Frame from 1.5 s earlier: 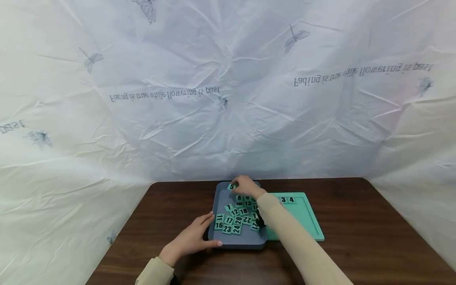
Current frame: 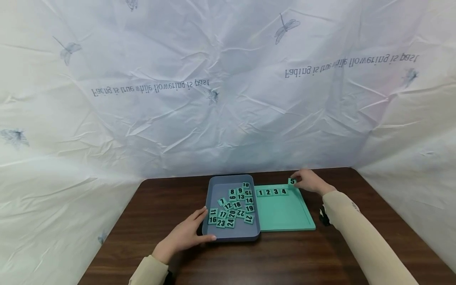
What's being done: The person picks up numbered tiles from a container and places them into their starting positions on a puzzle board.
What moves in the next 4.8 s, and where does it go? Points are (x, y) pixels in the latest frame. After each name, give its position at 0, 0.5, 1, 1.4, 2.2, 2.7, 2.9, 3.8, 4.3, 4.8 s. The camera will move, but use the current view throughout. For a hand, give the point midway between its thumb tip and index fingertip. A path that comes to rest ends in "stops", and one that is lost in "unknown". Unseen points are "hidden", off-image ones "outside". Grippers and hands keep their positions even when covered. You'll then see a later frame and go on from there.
green number 5 tile: (292, 181) (294, 190) stops
right hand: (295, 183) (297, 192) (294, 193) (293, 193) (287, 181) (268, 178) (257, 177) (223, 188) (232, 194) (233, 199)

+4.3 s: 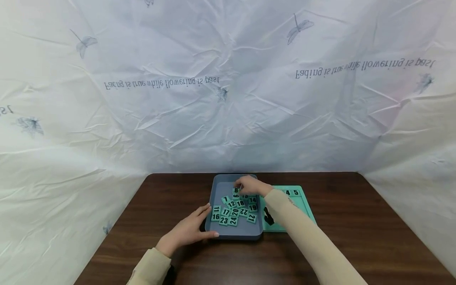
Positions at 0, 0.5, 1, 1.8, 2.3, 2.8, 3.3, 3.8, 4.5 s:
green number 6 tile: (236, 196) (237, 195) (236, 196) (242, 185) (266, 188) (270, 200) (266, 198) stops
right hand: (237, 193) (237, 197) (236, 200) (242, 189) (267, 191) (271, 202) (268, 199) (267, 199) (240, 185)

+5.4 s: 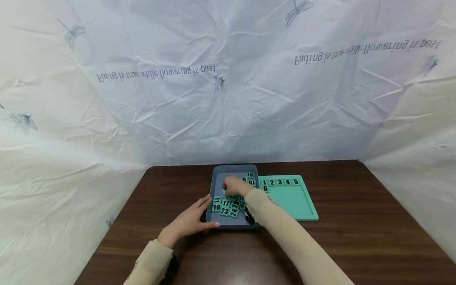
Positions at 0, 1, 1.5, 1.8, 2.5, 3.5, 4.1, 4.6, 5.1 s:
green number 7 tile: (225, 192) (263, 165) (279, 170) (281, 183) (282, 191) (275, 189) stops
right hand: (225, 195) (264, 166) (281, 172) (283, 184) (283, 192) (282, 194) (278, 193) (282, 187) (266, 167)

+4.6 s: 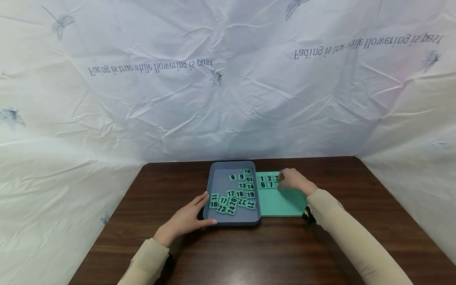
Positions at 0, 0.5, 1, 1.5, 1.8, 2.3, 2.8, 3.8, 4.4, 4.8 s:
green number 8 tile: (233, 177) (233, 177) (233, 177) (231, 177) (231, 178) (231, 180) (241, 167) (280, 176) (281, 186) (281, 187)
right hand: (280, 184) (264, 164) (235, 169) (228, 179) (229, 181) (230, 182) (242, 169) (282, 177) (282, 188) (282, 188)

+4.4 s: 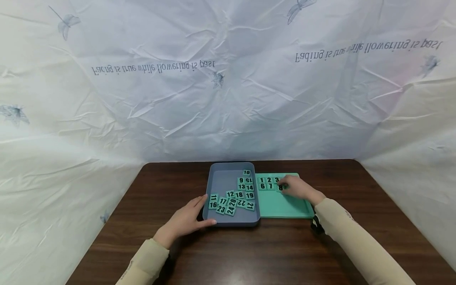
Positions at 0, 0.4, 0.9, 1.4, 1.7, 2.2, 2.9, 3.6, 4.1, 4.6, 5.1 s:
green number 9 tile: (241, 180) (241, 180) (241, 180) (241, 180) (241, 180) (241, 180) (241, 180) (240, 180) (234, 185) (232, 188) (230, 188)
right hand: (281, 189) (282, 189) (283, 190) (281, 189) (280, 187) (268, 170) (242, 169) (239, 182) (231, 186) (236, 187) (235, 191)

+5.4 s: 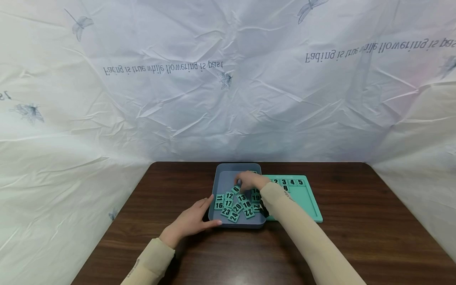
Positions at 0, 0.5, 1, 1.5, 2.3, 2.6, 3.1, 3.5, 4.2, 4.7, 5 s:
green number 9 tile: (237, 188) (237, 189) (238, 189) (251, 176) (287, 176) (297, 182) (293, 188) stops
right hand: (237, 191) (240, 192) (241, 190) (254, 176) (291, 175) (299, 179) (294, 185) (297, 189) (294, 190) (277, 164) (260, 158)

